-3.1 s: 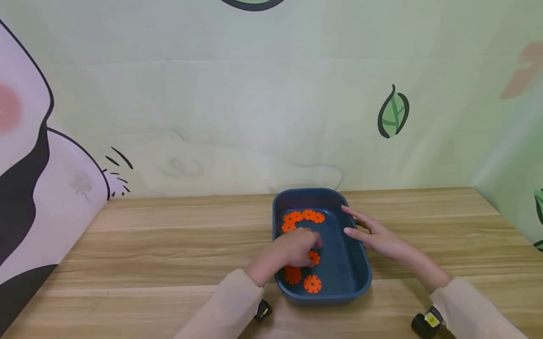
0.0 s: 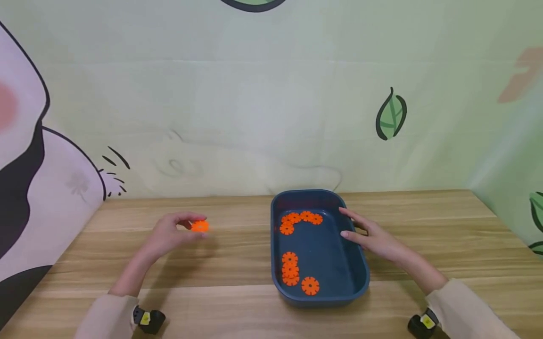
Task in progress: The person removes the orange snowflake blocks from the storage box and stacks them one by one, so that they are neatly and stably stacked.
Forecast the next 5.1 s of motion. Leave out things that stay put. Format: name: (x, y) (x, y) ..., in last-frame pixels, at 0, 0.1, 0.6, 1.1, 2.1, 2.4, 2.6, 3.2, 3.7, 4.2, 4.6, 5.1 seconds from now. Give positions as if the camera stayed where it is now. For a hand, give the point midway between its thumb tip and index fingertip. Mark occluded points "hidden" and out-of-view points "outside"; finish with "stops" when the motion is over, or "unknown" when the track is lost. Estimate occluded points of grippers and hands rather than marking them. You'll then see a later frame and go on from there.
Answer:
orange snowflake block: (200, 226) (195, 225) (179, 222) (172, 223) (170, 227) stops
left hand: (209, 222) (206, 221) (190, 216) (183, 218) (180, 223) (180, 221) (180, 217) (203, 218) (240, 229) (280, 240) (304, 250) (316, 268)

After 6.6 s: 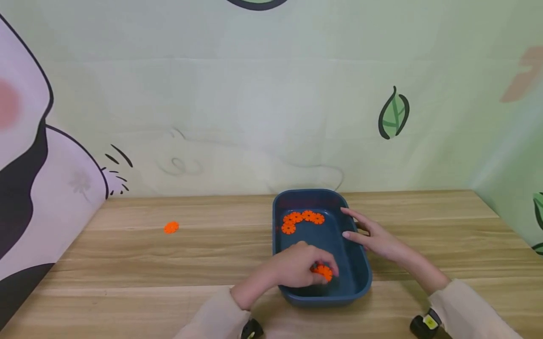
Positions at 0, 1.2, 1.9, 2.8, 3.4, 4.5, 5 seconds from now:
orange snowflake block: (322, 274) (279, 246) (238, 237) (187, 222) (172, 217) (171, 223) (171, 225)
left hand: (325, 271) (282, 244) (245, 234) (198, 217) (183, 211) (183, 219) (182, 220)

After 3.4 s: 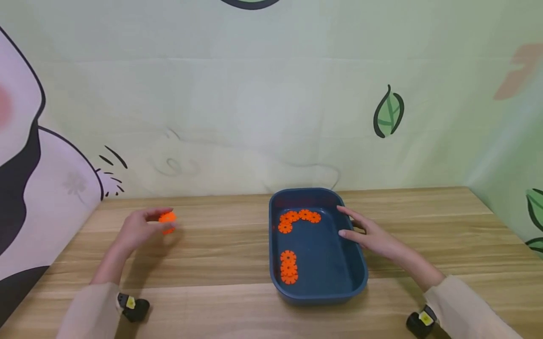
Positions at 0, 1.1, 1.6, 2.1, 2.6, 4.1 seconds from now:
left hand: (179, 212) (179, 220) (179, 221) (178, 218) (189, 211) (293, 246)

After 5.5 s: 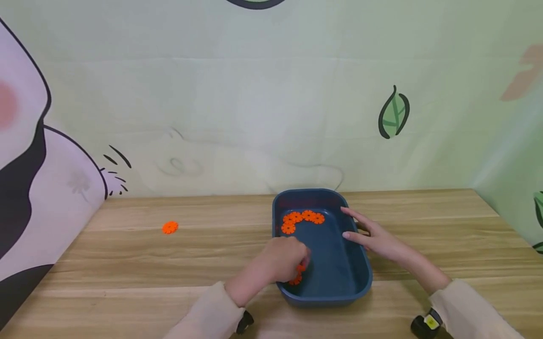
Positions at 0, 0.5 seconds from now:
orange snowflake block: (300, 267) (305, 253)
left hand: (296, 261) (306, 249)

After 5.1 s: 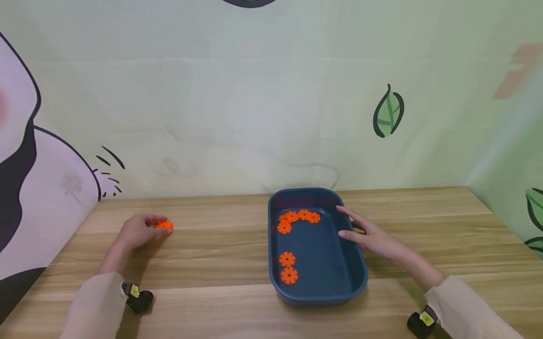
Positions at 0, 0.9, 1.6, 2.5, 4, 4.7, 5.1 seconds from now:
orange snowflake block: (289, 276) (289, 276) (289, 276) (289, 276) (294, 279) (301, 263) (288, 255)
left hand: (176, 220) (178, 212) (221, 222) (281, 240) (287, 270) (302, 257) (289, 252)

